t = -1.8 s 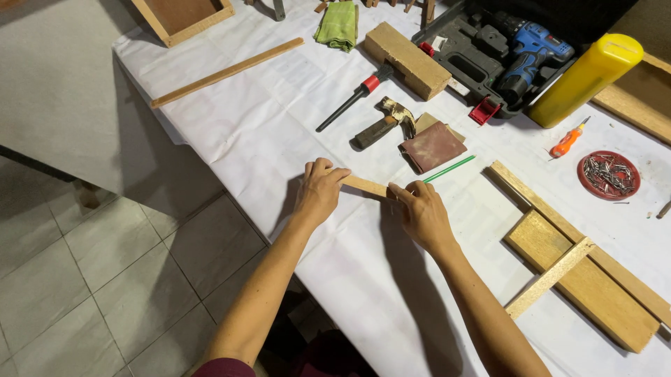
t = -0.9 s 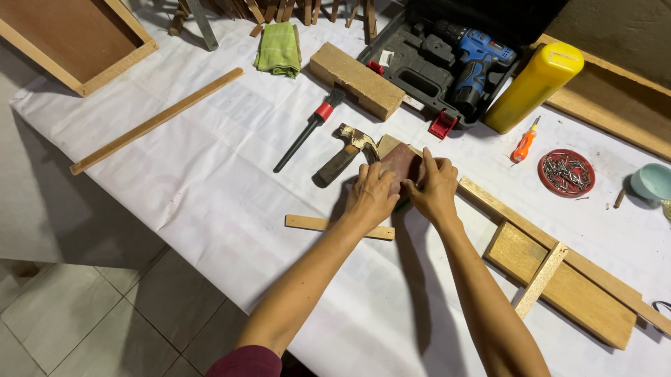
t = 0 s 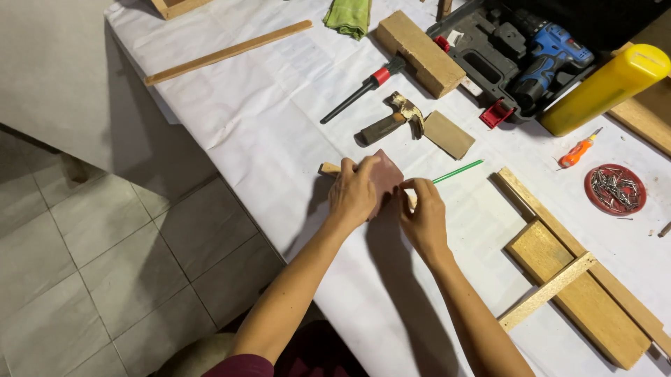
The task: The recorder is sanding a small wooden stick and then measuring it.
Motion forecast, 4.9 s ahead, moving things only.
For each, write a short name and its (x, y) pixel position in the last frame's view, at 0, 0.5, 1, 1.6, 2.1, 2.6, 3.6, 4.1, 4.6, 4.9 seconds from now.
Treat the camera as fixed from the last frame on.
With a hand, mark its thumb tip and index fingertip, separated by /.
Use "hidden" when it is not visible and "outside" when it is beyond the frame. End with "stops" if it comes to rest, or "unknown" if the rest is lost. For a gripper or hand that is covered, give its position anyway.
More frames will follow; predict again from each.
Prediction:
folded maroon sandpaper: (382, 176) (371, 177) (388, 189) (341, 171) (336, 170) (379, 189) (328, 165) (343, 172) (379, 183) (325, 166)
left hand: (371, 184)/(376, 159) (381, 195)/(379, 176) (394, 207)/(400, 188) (347, 189)/(349, 169) (341, 189)/(344, 168) (382, 208)/(384, 186) (334, 184)/(337, 163) (345, 191)/(349, 168) (375, 205)/(380, 182) (327, 184)/(331, 164)
right hand: (399, 193)/(402, 186) (399, 217)/(394, 193) (399, 219)/(395, 202) (406, 212)/(396, 196) (404, 207)/(396, 194) (403, 214)/(397, 200) (409, 209)/(399, 197) (408, 208)/(399, 197) stops

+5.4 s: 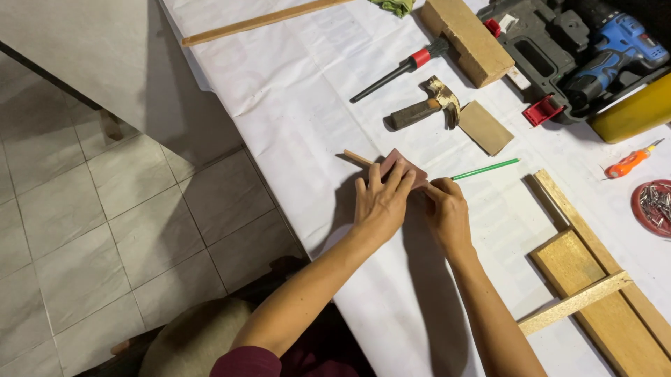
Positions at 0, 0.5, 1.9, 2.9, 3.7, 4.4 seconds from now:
folded maroon sandpaper: (402, 172) (395, 166) (398, 175) (372, 173) (359, 169) (353, 166)
left hand: (401, 194)/(409, 171) (394, 192)/(403, 163) (394, 197)/(400, 171) (369, 196)/(376, 170) (358, 192)/(364, 166) (357, 188)/(360, 165)

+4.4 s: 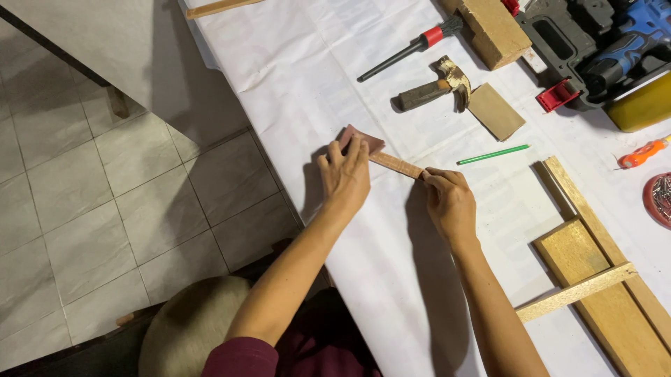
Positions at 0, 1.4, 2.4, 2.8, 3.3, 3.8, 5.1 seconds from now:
short flat wooden stick: (390, 161) (412, 169) (425, 181) (461, 195) (449, 185) stops
folded maroon sandpaper: (359, 146) (401, 141) (404, 174) (435, 186) (465, 204) (446, 188) (432, 187)
left hand: (361, 169)/(365, 145) (393, 171)/(396, 151) (379, 171)/(379, 163) (413, 177)/(417, 169) (413, 167)/(417, 165) (410, 166)/(413, 166) (407, 166)/(410, 167)
right hand: (429, 181)/(425, 175) (403, 164)/(439, 135) (376, 199)/(417, 158) (402, 189)/(439, 171) (441, 215)/(465, 192) (424, 199)/(442, 176) (411, 191)/(433, 173)

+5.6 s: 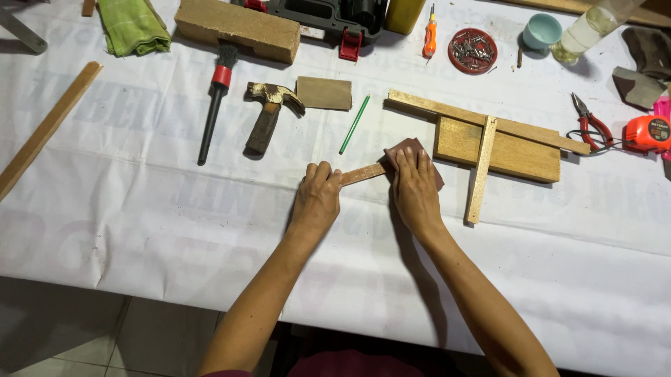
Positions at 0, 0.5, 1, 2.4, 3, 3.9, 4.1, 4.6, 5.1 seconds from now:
folded maroon sandpaper: (412, 163) (389, 170) (369, 181) (402, 167) (419, 163) (399, 169) (366, 178) (417, 164) (396, 166)
left hand: (339, 182)/(337, 177) (340, 181)/(338, 173) (338, 180)/(337, 179) (338, 181)/(336, 175) (338, 184)/(336, 177) (335, 188)/(334, 182) (327, 184)/(332, 188) stops
right hand: (400, 176)/(402, 153) (380, 179)/(375, 157) (358, 197)/(353, 169) (395, 178)/(388, 153) (411, 172)/(409, 150) (394, 182)/(388, 155) (358, 198)/(353, 169) (408, 174)/(406, 149) (383, 182)/(384, 156)

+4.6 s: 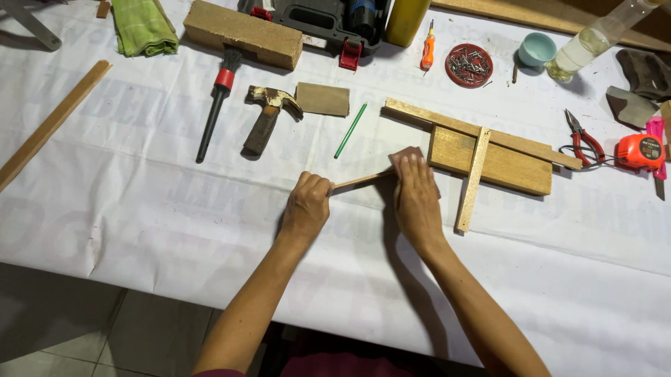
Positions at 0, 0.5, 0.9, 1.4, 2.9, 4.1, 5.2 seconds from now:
short flat wooden stick: (372, 177) (369, 174) (369, 177) (374, 176) (369, 184) (354, 191) (309, 206)
folded maroon sandpaper: (413, 170) (392, 172) (377, 177) (415, 171) (412, 184) (353, 188) (283, 215)
left hand: (328, 185)/(329, 191) (329, 184)/(326, 193) (326, 186)/(329, 189) (328, 187)/(327, 193) (325, 190)/(328, 194) (369, 199)/(351, 176) (308, 225)/(289, 205)
right hand: (404, 179)/(403, 155) (380, 187)/(382, 161) (373, 197)/(372, 168) (406, 180)/(407, 158) (396, 198)/(397, 173) (396, 196)/(381, 181) (351, 201)/(327, 193)

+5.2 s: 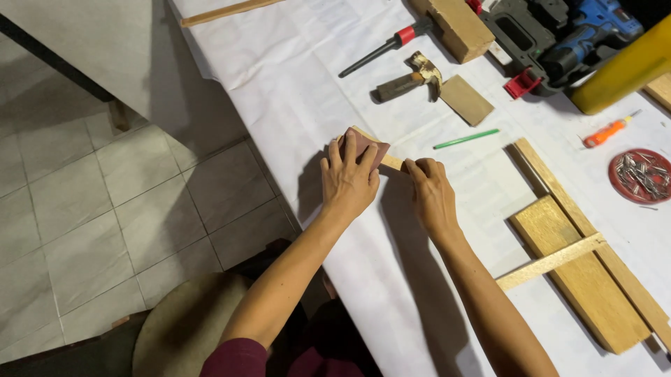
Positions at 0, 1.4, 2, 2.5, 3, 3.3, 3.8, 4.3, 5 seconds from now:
short flat wooden stick: (386, 159) (317, 145) (323, 146) (326, 150) (323, 147) stops
folded maroon sandpaper: (362, 149) (282, 138) (288, 138) (307, 141) (331, 146) (289, 138) (293, 137) (332, 146) (326, 148)
left hand: (372, 173)/(372, 146) (297, 155)/(293, 138) (303, 158)/(299, 143) (319, 160)/(316, 144) (341, 166)/(338, 154) (303, 156)/(300, 142) (304, 159)/(303, 144) (342, 168)/(343, 148) (336, 170)/(336, 151)
right hand: (419, 184)/(407, 161) (360, 155)/(352, 147) (361, 155)/(354, 150) (360, 157)/(354, 153) (366, 161)/(354, 150) (360, 157)/(354, 154) (363, 158)/(354, 150) (364, 166)/(349, 154) (364, 164)/(356, 157)

